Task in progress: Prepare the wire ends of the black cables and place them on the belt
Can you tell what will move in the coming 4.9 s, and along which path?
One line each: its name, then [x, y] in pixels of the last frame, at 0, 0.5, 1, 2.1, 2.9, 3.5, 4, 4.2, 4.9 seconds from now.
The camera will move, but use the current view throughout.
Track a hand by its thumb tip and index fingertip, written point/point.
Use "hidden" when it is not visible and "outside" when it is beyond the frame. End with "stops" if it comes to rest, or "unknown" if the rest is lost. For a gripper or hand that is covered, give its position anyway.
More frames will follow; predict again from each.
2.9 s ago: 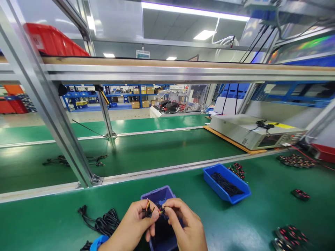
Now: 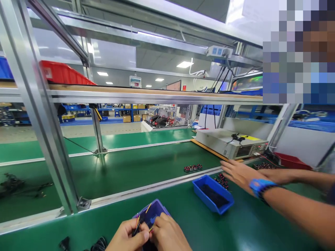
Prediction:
black cables with stripped wire ends: [141, 221] [143, 223] [142, 226] [144, 227] stops
right hand: [151, 230]/[153, 239] [162, 220]/[160, 228] [161, 221]/[159, 231] [153, 227]/[153, 236] [155, 223]/[154, 226] [153, 226]/[149, 233] [158, 224]/[152, 225] [158, 222]/[151, 225] [157, 227]/[149, 230]

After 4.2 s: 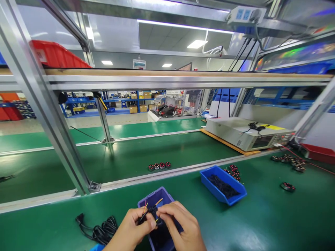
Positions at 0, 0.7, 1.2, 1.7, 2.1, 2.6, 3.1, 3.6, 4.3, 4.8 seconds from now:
black cables with stripped wire ends: [149, 214] [148, 214] [145, 216] [148, 210] [145, 210] [147, 213] [154, 223] [146, 210] stops
left hand: [158, 215]/[152, 228] [158, 215]/[151, 227] [159, 222]/[152, 218] [151, 216]/[153, 217] [152, 209]/[147, 219] [157, 222]/[146, 220] unknown
right hand: [163, 210]/[156, 212] [162, 214]/[154, 216] [160, 221]/[150, 222] [160, 222]/[158, 221] [160, 216]/[156, 223] [163, 217]/[155, 222] [167, 209]/[159, 213] [164, 212]/[158, 218] [162, 208]/[158, 213] [160, 210]/[155, 216]

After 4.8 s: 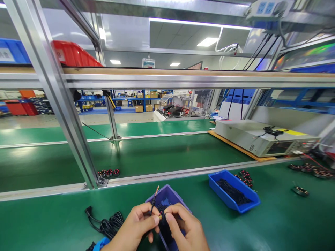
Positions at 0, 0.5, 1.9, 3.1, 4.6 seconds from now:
left hand: [163, 213]/[159, 218] [164, 215]/[159, 224] [165, 217]/[160, 227] [165, 216]/[159, 225] [166, 227]/[159, 216]
right hand: [168, 210]/[163, 216] [168, 208]/[164, 210] [168, 209]/[164, 217] [167, 209]/[163, 212] [164, 227]/[159, 229]

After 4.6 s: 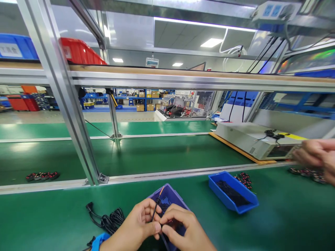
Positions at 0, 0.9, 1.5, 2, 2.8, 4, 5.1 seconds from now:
black cables with stripped wire ends: [155, 213] [161, 217] [168, 207] [167, 208] [167, 208] [170, 213] [170, 211]
left hand: [167, 224]/[160, 213] [169, 207]/[168, 212] [174, 202]/[167, 208] [173, 202]/[166, 209] [173, 202]/[166, 209] [178, 209]/[169, 215] [176, 210]/[169, 216]
right hand: [164, 224]/[159, 226] [166, 213]/[167, 222] [181, 202]/[174, 204] [180, 206]/[174, 207] [180, 205]/[174, 207] [176, 205]/[173, 207] [179, 202]/[176, 206]

